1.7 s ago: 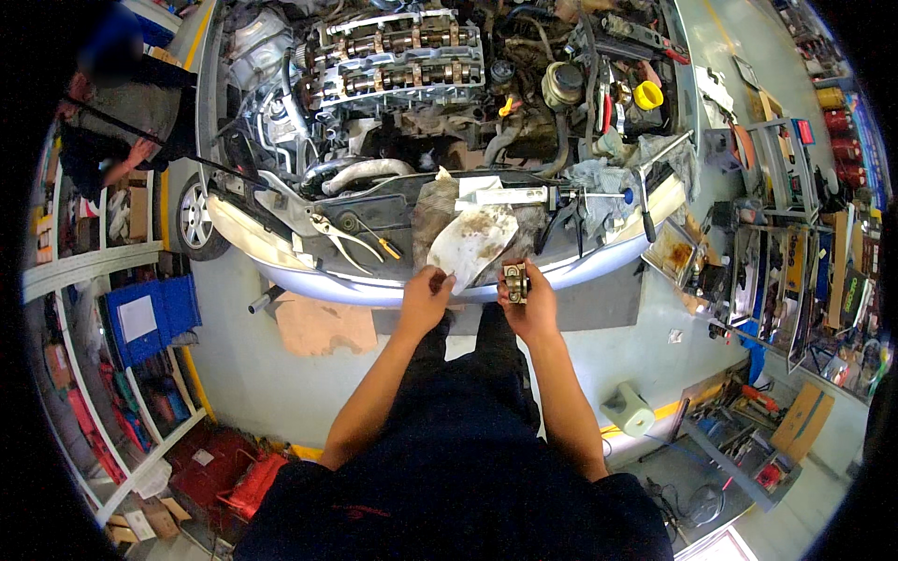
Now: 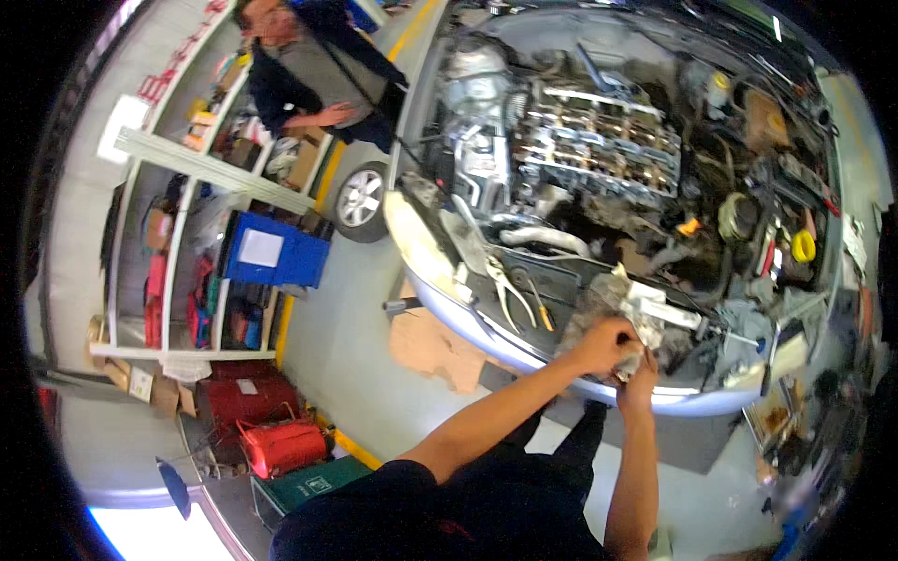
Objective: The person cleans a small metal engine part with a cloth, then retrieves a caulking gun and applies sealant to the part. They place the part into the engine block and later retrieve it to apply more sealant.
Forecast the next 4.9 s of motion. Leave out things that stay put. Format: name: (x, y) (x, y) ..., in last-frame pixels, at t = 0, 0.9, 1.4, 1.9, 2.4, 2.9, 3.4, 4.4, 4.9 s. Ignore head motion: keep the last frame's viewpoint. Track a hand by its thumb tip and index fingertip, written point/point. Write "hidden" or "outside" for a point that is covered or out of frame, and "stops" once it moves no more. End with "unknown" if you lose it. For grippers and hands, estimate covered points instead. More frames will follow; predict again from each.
small metal camshaft bearing cap: (627, 362) (641, 341) (638, 333) (637, 344) (645, 351) (669, 415) (695, 386) (718, 428) (598, 350)
stained white cloth: (638, 341) (628, 338) (630, 332) (620, 336) (617, 337) stops
left hand: (636, 347)/(632, 340) (616, 354)/(611, 347) (626, 351)/(616, 359) (610, 354)/(609, 352) (594, 352)/(587, 347) (531, 258)/(505, 219) (659, 399)/(679, 363) (717, 454)/(739, 418) (607, 371)/(594, 336)
right hand: (637, 343)/(633, 336) (665, 332)/(649, 321) (661, 330)/(643, 320) (663, 337)/(646, 326) (671, 344)/(655, 332) (693, 411)/(683, 402) (722, 377)/(711, 364) (730, 399)/(711, 402) (671, 382)/(661, 382)

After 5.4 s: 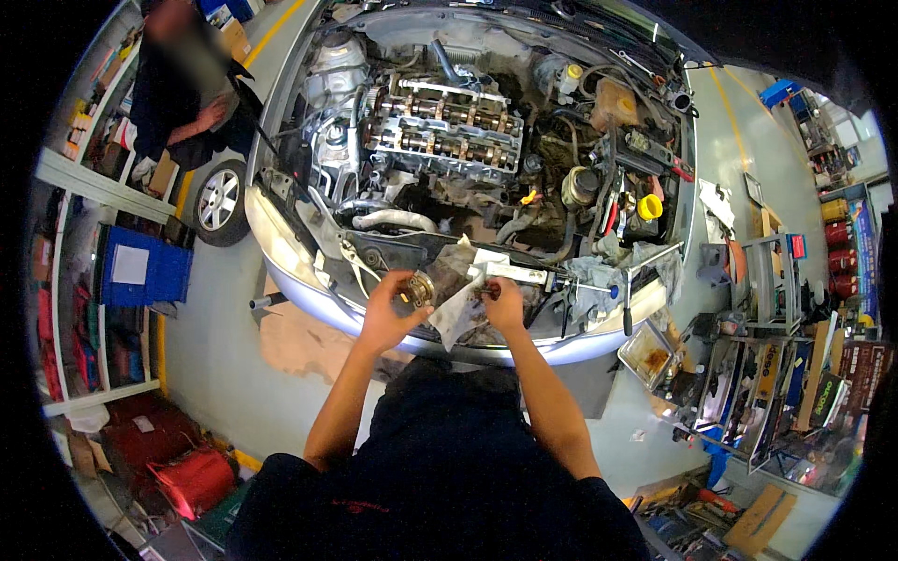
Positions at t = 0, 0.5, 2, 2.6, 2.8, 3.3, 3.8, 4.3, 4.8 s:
small metal camshaft bearing cap: (417, 290) (407, 287) (501, 298) (623, 331) (651, 348) (675, 349) (647, 332) (631, 330) (616, 323)
stained white cloth: (459, 310) (459, 309) (545, 328) stops
left hand: (429, 310)/(412, 278) (420, 307)/(405, 274) (520, 320)/(499, 276) (628, 352)/(606, 295) (654, 370)/(638, 315) (673, 374)/(670, 313) (644, 354)/(643, 300) (625, 345)/(637, 305) (614, 344)/(613, 298)
right hand: (485, 294)/(490, 283) (497, 293)/(495, 285) (543, 313)/(508, 316) (651, 365)/(654, 307) (675, 378)/(673, 322) (701, 374)/(697, 315) (668, 353)/(676, 302) (639, 344)/(659, 297) (626, 341)/(646, 297)

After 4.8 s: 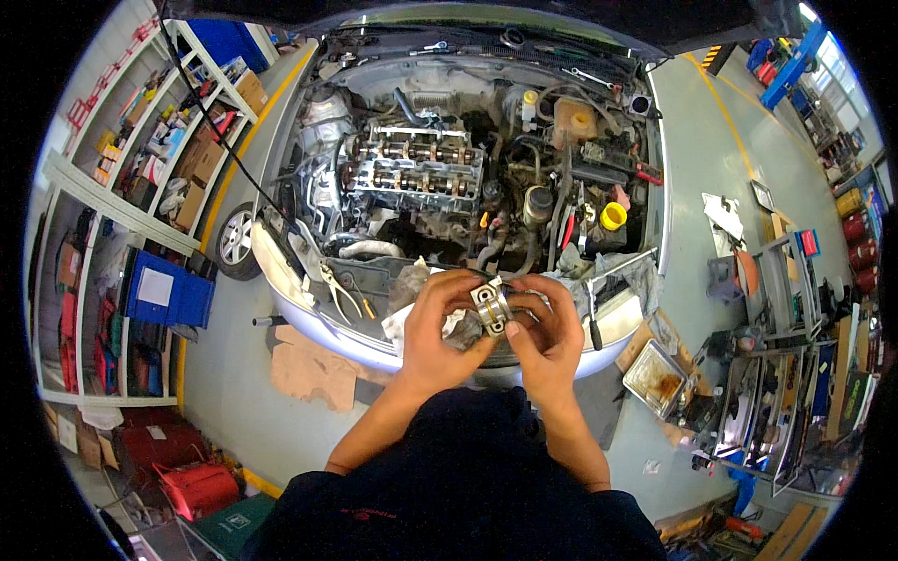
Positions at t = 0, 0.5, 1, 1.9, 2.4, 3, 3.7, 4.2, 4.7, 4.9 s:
small metal camshaft bearing cap: (491, 307) (416, 309) (391, 325) (358, 351) (368, 333) (390, 282) (405, 273) (411, 278) stops
caulking gun with white sealant tube: (481, 285) (481, 285) (481, 285) (493, 293) (499, 301) (415, 356) (422, 338) (444, 354) (447, 365) (447, 367)
left hand: (497, 330)/(477, 280) (431, 331)/(404, 290) (410, 344)/(377, 308) (380, 367)/(348, 341) (387, 354)/(351, 319) (401, 300)/(371, 256) (413, 294)/(386, 244) (420, 298)/(391, 250) stops
right hand: (508, 326)/(527, 281) (553, 338)/(564, 329) (528, 333)/(530, 332) (516, 325)/(517, 327) (528, 354)/(517, 335) (582, 420)/(571, 366) (585, 412)/(575, 360) (586, 414)/(576, 366) stops

